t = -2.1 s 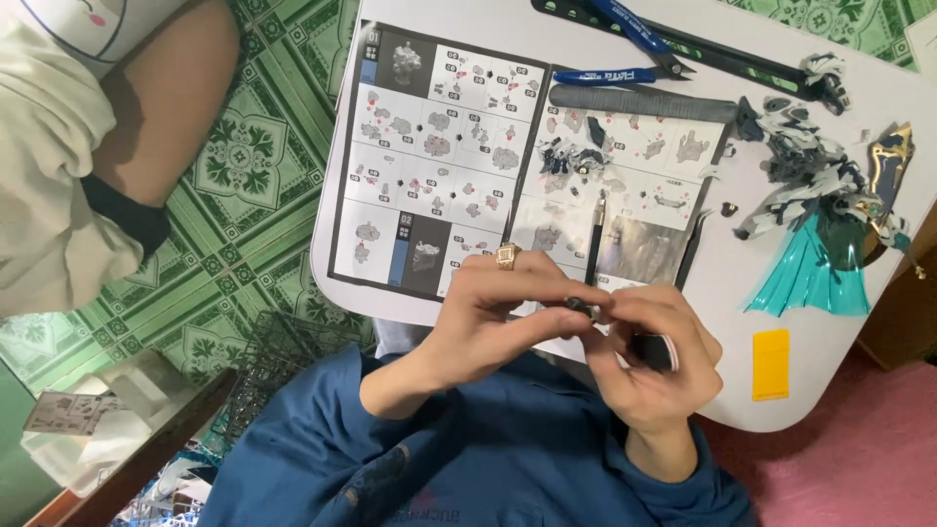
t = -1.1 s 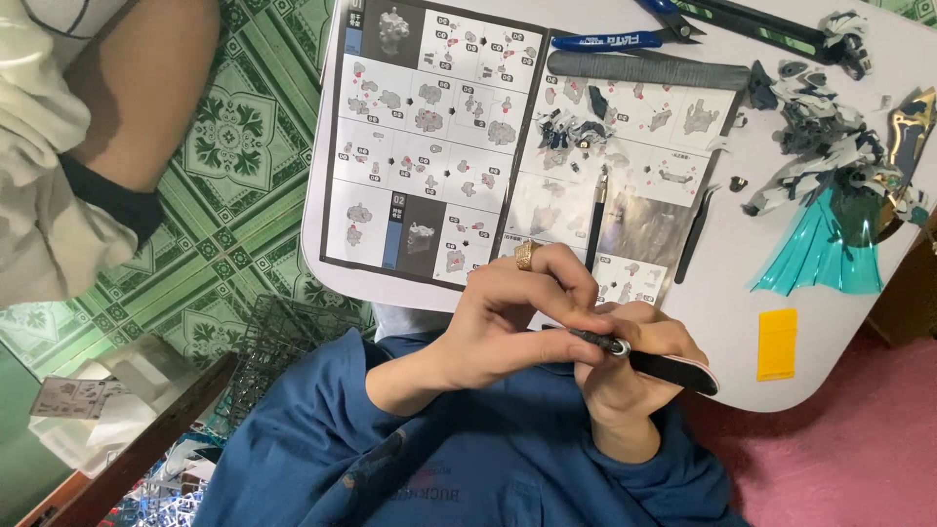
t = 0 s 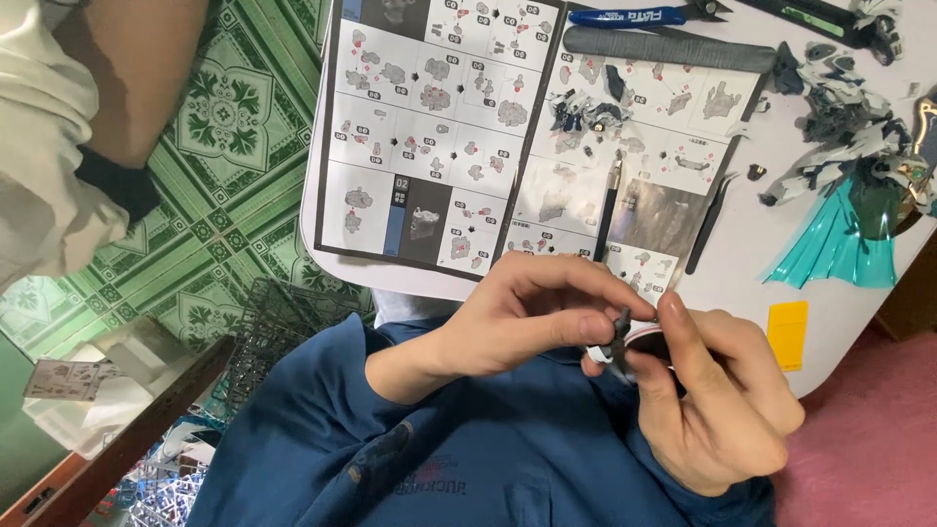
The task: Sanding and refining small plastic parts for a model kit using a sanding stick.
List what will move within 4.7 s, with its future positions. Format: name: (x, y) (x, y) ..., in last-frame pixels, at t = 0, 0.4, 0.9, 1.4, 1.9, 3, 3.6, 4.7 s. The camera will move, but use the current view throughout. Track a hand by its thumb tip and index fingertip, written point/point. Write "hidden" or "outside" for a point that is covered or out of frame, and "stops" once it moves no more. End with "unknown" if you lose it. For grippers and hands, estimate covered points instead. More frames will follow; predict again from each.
small dark plastic model part: (619, 334) (615, 330) (613, 310) (618, 307) (619, 311) (622, 314) (624, 322) (619, 317)
left hand: (603, 331)/(635, 310) (601, 329)/(625, 319) (602, 309)/(619, 300) (601, 306)/(615, 294) (596, 310)/(611, 300) (600, 321)/(614, 306) (603, 326)/(621, 322) (601, 319)/(616, 309)

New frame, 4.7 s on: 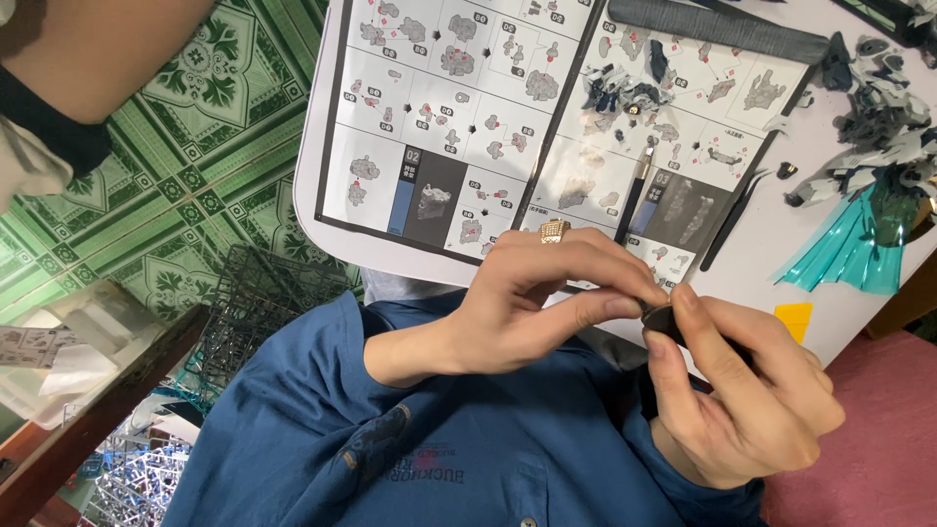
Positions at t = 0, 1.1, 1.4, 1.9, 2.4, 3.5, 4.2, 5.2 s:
small dark plastic model part: (647, 309) (649, 321) (649, 320) (640, 310) (670, 339) (675, 329) stops
black sanding stick: (679, 334) (717, 357) (662, 381) (675, 386) (708, 365) (697, 366) stops
left hand: (625, 311)/(647, 301) (627, 321)/(645, 310) (626, 321)/(646, 310) (611, 301)/(629, 289) (631, 349)/(648, 344) (652, 357)/(661, 351) stops
right hand: (648, 330)/(686, 290) (689, 356)/(731, 310) (636, 371)/(657, 329) (657, 381)/(676, 329) (677, 347)/(740, 347) (664, 355)/(726, 341) (673, 349)/(731, 341) (675, 349)/(730, 339)

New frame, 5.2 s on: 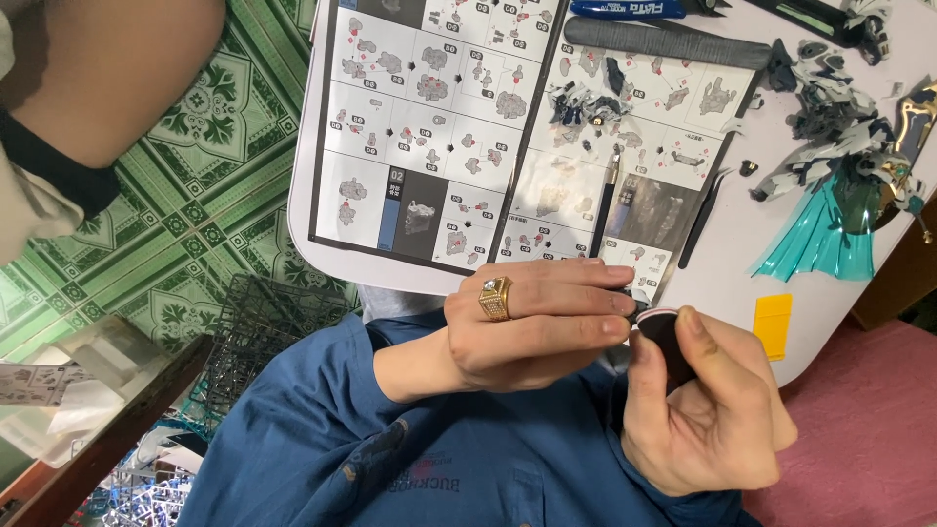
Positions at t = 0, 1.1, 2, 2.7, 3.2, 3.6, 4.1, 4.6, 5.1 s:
small dark plastic model part: (637, 307) (638, 311) (636, 310) (632, 301) (585, 261) (478, 203) (483, 223) (836, 395) hidden
black sanding stick: (666, 346) (670, 343) (676, 341) (659, 333) (704, 291) (529, 195) (530, 270) stops
gray sanding stick: (668, 42) (668, 42) (668, 42) (668, 42) (668, 42) (668, 42) (673, 60) (656, 95) outside
instruction booklet: (526, 136) (526, 136) (526, 136) (526, 136) (543, 155) (551, 151) (511, 206) stops
left hand: (620, 338)/(618, 328) (620, 341)/(617, 331) (621, 337)/(619, 327) (612, 327)/(615, 317) (559, 293)/(565, 282) (457, 206)/(454, 187) (466, 219)/(470, 199) unknown
right hand: (644, 334)/(691, 319) (649, 329)/(696, 317) (651, 325)/(701, 314) (641, 323)/(681, 304) (680, 275)/(727, 249) (514, 185)/(517, 141) (688, 99)/(689, 61) (627, 78)/(632, 59) outside

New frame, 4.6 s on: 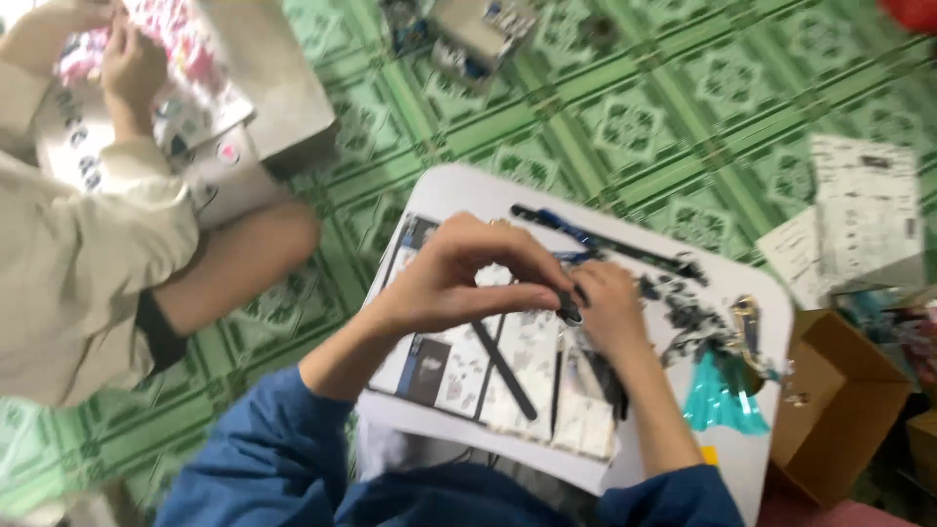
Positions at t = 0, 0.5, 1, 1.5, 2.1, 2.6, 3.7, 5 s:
small dark plastic model part: (568, 305) (657, 245) (645, 253) (656, 259) (667, 274) stops
gray sanding stick: (580, 293) (680, 242) (663, 278) (672, 282) (682, 287) (683, 285) (686, 297) (686, 300)
left hand: (552, 302)/(563, 285) (632, 251)/(645, 229) (634, 266)/(645, 239) (644, 274)/(649, 244) (650, 288)/(661, 261) (651, 293)/(662, 263) (648, 288)/(654, 266) (653, 296)/(667, 273)
right hand: (569, 289)/(569, 279) (675, 281)/(675, 232) (664, 320)/(676, 291) (670, 318)/(680, 291) (680, 316)/(689, 285) (678, 318)/(687, 284) (680, 315)/(689, 302) (684, 317)/(692, 301)

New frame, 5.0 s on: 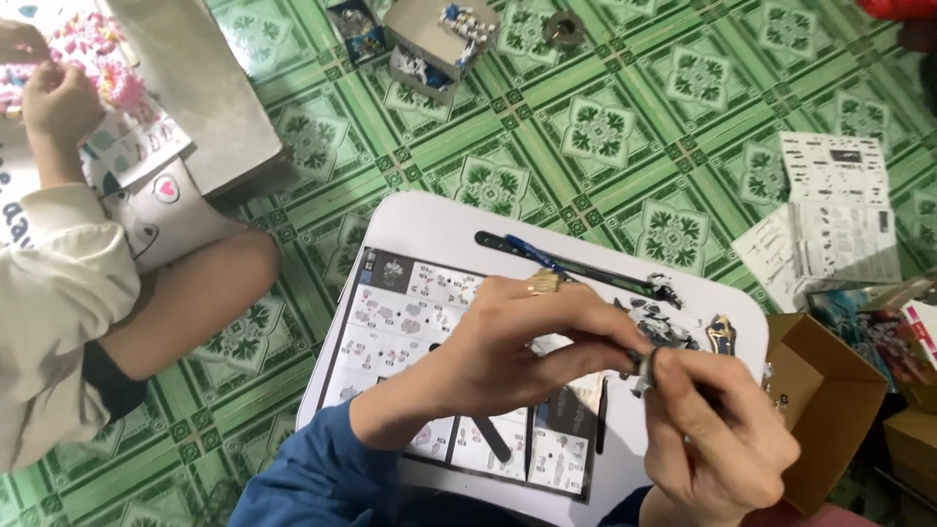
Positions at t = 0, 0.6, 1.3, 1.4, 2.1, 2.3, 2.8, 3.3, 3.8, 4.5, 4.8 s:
small dark plastic model part: (635, 357) (636, 358) (634, 361) (636, 367) (638, 363) (637, 357) (637, 365) (630, 356) (582, 339) (548, 344) (587, 380)
black sanding stick: (485, 425) (485, 425) (485, 425) (485, 425) (485, 425) (485, 425) (485, 425) (485, 425) (506, 444) (622, 386) (680, 426)
gray sanding stick: (657, 372) (664, 374) (664, 377) (675, 379) (678, 380) (679, 374) (682, 378) (679, 377) (690, 421) (709, 493) outside
left hand: (622, 370)/(635, 352) (625, 368)/(630, 350) (622, 371)/(625, 354) (624, 377)/(630, 360) (623, 367)/(630, 353) (625, 368)/(630, 347) (621, 367)/(628, 354) (617, 360)/(616, 347) (579, 351)/(552, 322) (537, 359)/(531, 333) (569, 391)/(574, 363)
right hand: (658, 374)/(665, 361) (659, 378)/(669, 363) (654, 373)/(665, 362) (655, 372)/(666, 361) (656, 371)/(668, 361) (656, 369)/(667, 356) (654, 369)/(664, 359) (652, 368)/(661, 357) (524, 410)/(517, 371) (582, 382)/(586, 331) (658, 435)/(675, 386)

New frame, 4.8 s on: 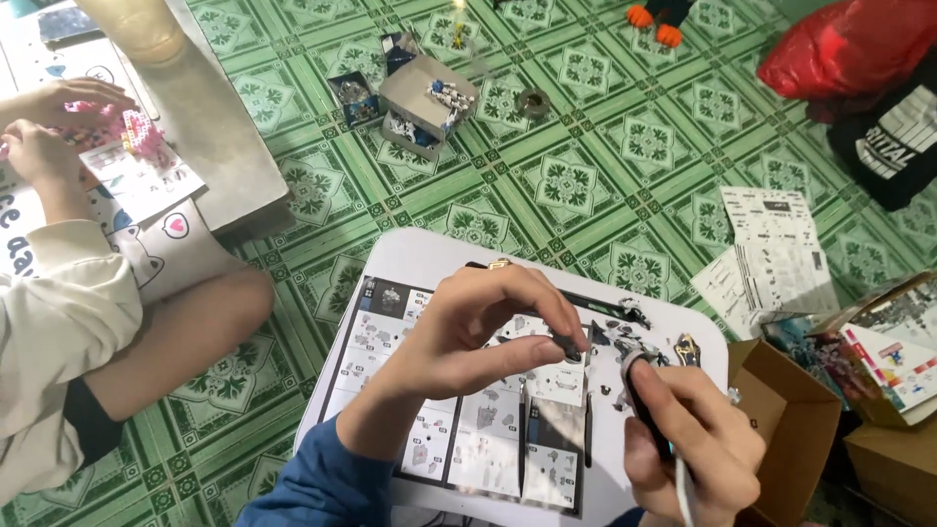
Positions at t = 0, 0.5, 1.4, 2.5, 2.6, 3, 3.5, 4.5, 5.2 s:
small dark plastic model part: (568, 348) (593, 356) (596, 361) (586, 355) stops
black sanding stick: (646, 403) (630, 402) (623, 391) (616, 383) stops
gray sanding stick: (684, 490) (666, 480) (672, 475) (654, 474) (656, 474) (656, 474) (653, 472) stops
left hand: (555, 361)/(558, 333) (584, 371)/(586, 349) stops
right hand: (631, 419)/(641, 373) (607, 405)/(622, 367) (613, 392)/(631, 356) (610, 395)/(625, 370) (612, 396)/(627, 368) (611, 394)/(623, 368) (613, 389)/(624, 366) stops

